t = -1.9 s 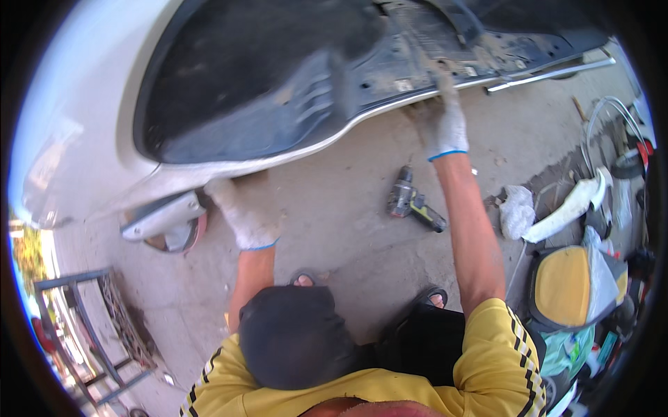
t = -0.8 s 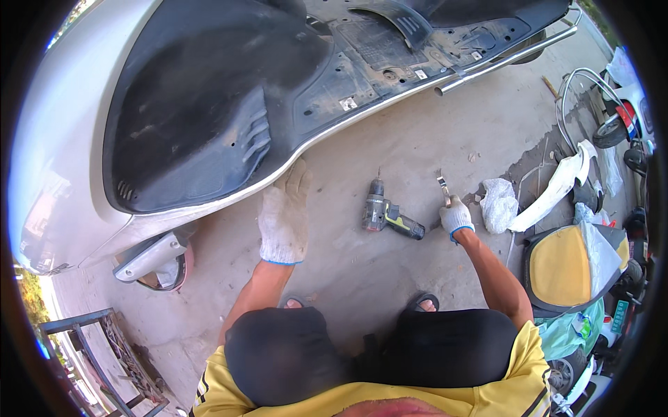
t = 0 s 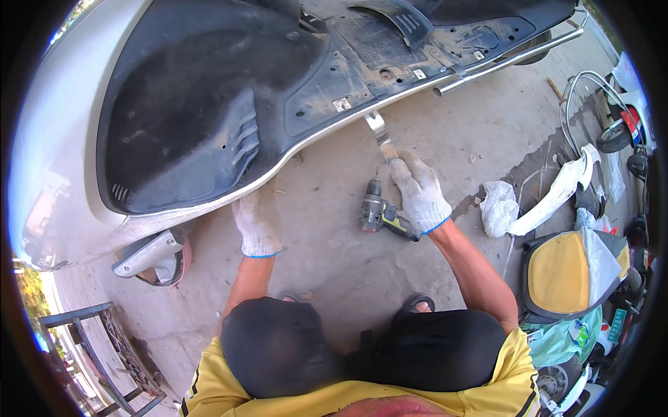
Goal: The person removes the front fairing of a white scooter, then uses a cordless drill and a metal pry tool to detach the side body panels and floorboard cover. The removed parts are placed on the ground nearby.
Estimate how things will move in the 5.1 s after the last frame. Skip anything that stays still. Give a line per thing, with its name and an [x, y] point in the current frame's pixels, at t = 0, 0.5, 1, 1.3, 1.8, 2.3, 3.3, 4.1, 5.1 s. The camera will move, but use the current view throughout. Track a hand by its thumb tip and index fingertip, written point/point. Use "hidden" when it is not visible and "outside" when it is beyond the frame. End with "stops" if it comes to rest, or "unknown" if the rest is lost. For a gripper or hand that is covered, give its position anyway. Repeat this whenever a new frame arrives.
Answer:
metal pry tool: [386, 146] [380, 143] [388, 134] [388, 142] [351, 159] [351, 153] [359, 116] [373, 114] [291, 201]
long white side trim panel: [245, 192] [243, 194] [241, 192] [250, 189] [248, 192] [242, 195] [252, 193] [244, 192] [230, 197]
left hand: [243, 182]/[243, 154] [248, 186]/[243, 158] [249, 179]/[241, 154] [225, 186]/[226, 156] [209, 198]/[217, 160] [208, 213]/[210, 173] [199, 217]/[208, 175] [184, 227]/[198, 166] [178, 230]/[190, 162]
right hand: [395, 162]/[387, 162] [384, 156]/[378, 170] [392, 145]/[393, 162] [386, 159]/[384, 161] [364, 180]/[358, 141] [359, 183]/[357, 148] [385, 109]/[399, 101] [405, 110]/[411, 106] [344, 233]/[316, 194]

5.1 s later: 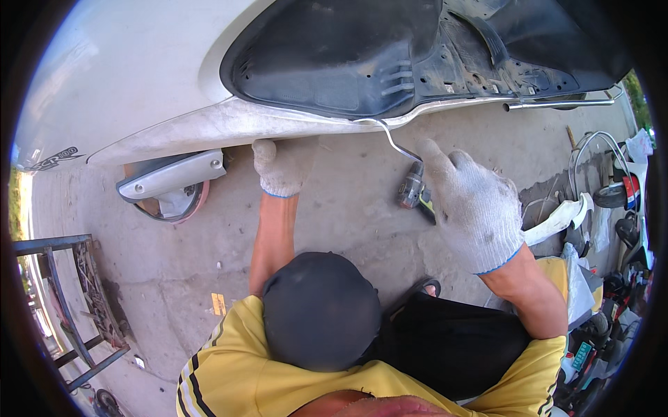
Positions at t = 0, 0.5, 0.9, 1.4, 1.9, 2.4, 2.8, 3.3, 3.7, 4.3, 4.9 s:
metal pry tool: [402, 149] [395, 130] [443, 108] [500, 135] [475, 127] [477, 101] [483, 105] [482, 104] [485, 108] [490, 114] [506, 127]
long white side trim panel: [339, 126] [333, 127] [341, 128] [336, 132] [333, 137] [321, 142] [342, 155] [334, 142] [313, 150] stops
left hand: [256, 145]/[276, 83] [260, 149]/[284, 89] [260, 149]/[278, 93] [235, 133]/[264, 96] [234, 144]/[263, 109] [254, 136]/[263, 114] [381, 201]/[388, 179] [443, 141]/[443, 128] [427, 136]/[426, 113] [429, 118]/[419, 104] [431, 114]/[418, 105]
right hand: [444, 188]/[430, 148] [450, 144]/[425, 120] [471, 127]/[463, 114] [500, 149]/[502, 131] [479, 150]/[480, 126] [503, 109]/[501, 109] [506, 105]/[502, 103] [502, 107]/[498, 107] [460, 119]/[452, 112] [501, 133]/[493, 120] [509, 142]/[508, 132]

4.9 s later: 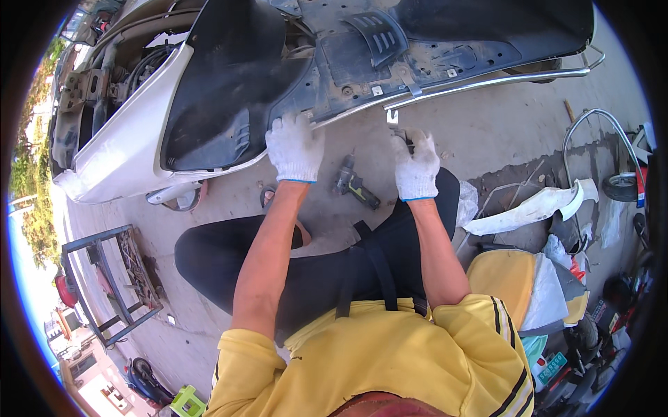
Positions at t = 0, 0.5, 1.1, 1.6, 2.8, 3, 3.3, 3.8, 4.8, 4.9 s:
metal pry tool: [395, 125] [418, 157] [391, 142] [386, 135] [471, 118] [467, 106] [481, 120] [497, 136] [415, 166] [415, 166]
left hand: [317, 128]/[304, 124] [322, 127]/[307, 120] [322, 126]/[311, 119] [327, 127]/[316, 119] [329, 134]/[317, 127] [328, 131]/[315, 128] [326, 130]/[313, 129] [336, 137]/[329, 125] [340, 130]/[335, 124] [341, 130]/[335, 125]
right hand: [396, 140]/[399, 130] [425, 205]/[412, 183] [409, 180]/[407, 151] [410, 182]/[407, 148] [482, 142]/[487, 131] [483, 124]/[483, 118] [477, 80]/[477, 78] [493, 158]/[494, 158] [473, 83]/[466, 72] [473, 87]/[466, 75]

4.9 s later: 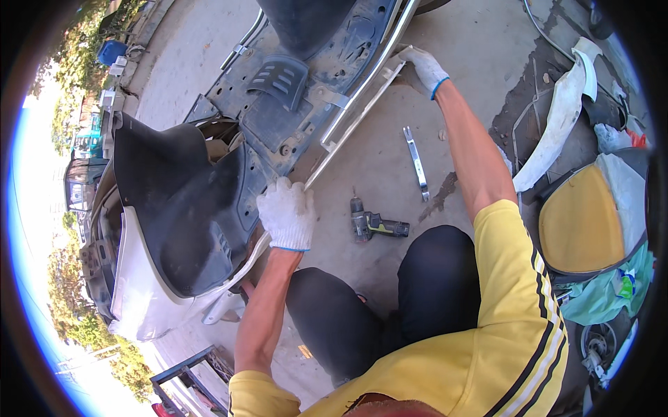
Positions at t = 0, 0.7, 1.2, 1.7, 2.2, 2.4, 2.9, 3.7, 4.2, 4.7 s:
long white side trim panel: [242, 273] [237, 300] [211, 321] [213, 331] [211, 319] [208, 317] [236, 311] [436, 212] [570, 167] [534, 222]
left hand: [308, 191]/[301, 190] [325, 213]/[319, 202] [196, 326]/[205, 308] [184, 325]/[186, 304] [186, 324]/[181, 302] [183, 322]/[179, 300] [192, 326]/[189, 307] [296, 268]/[307, 251] [320, 259]/[327, 251] [246, 295]/[226, 288]
right hand: [402, 51]/[389, 45] [364, 177]/[341, 159] [361, 151]/[355, 145] [349, 178]/[336, 162] [341, 176]/[332, 161] [335, 177]/[322, 164] [346, 204]/[341, 196] [517, 150]/[510, 138] [512, 105]/[518, 75] [352, 170]/[326, 142]

